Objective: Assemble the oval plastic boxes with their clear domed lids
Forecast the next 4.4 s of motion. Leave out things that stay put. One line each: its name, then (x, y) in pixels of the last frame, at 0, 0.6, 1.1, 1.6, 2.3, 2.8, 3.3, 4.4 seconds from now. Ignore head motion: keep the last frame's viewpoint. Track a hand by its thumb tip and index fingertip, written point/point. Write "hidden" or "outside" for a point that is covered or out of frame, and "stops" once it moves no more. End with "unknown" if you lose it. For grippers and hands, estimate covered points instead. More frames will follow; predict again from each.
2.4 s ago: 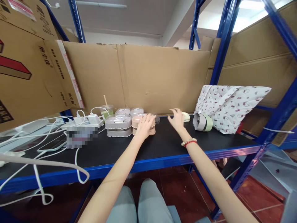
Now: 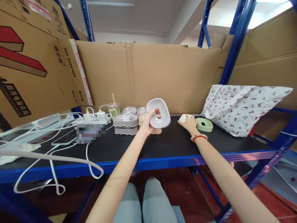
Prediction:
gray oval plastic box: (158, 113) (160, 113) (160, 112) (154, 111) (150, 112) (152, 113) (154, 114) (150, 112)
cream oval insert tray: (185, 118) (180, 114) (173, 107) (156, 109) (151, 112) (153, 113) (155, 113) (150, 110)
clear domed lid: hidden hidden hidden hidden hidden hidden (172, 119) (151, 107)
left hand: (156, 109)/(157, 110) (150, 107)/(159, 109) (148, 106)/(151, 105) (145, 105)/(148, 106) (143, 108)/(143, 110) unknown
right hand: (179, 122)/(185, 118) (159, 120)/(161, 111) (170, 108)/(173, 101) (164, 104)/(157, 101) (163, 105)/(159, 105) (164, 122)/(166, 118) (168, 123)/(171, 117) (157, 110)/(155, 109)

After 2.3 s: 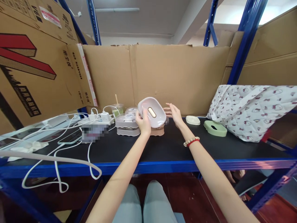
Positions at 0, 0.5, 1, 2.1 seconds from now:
clear domed lid: hidden hidden (175, 120) (152, 108)
right hand: (166, 106)/(162, 105) (167, 124)/(169, 119) (171, 124)/(174, 118) (159, 111)/(156, 110)

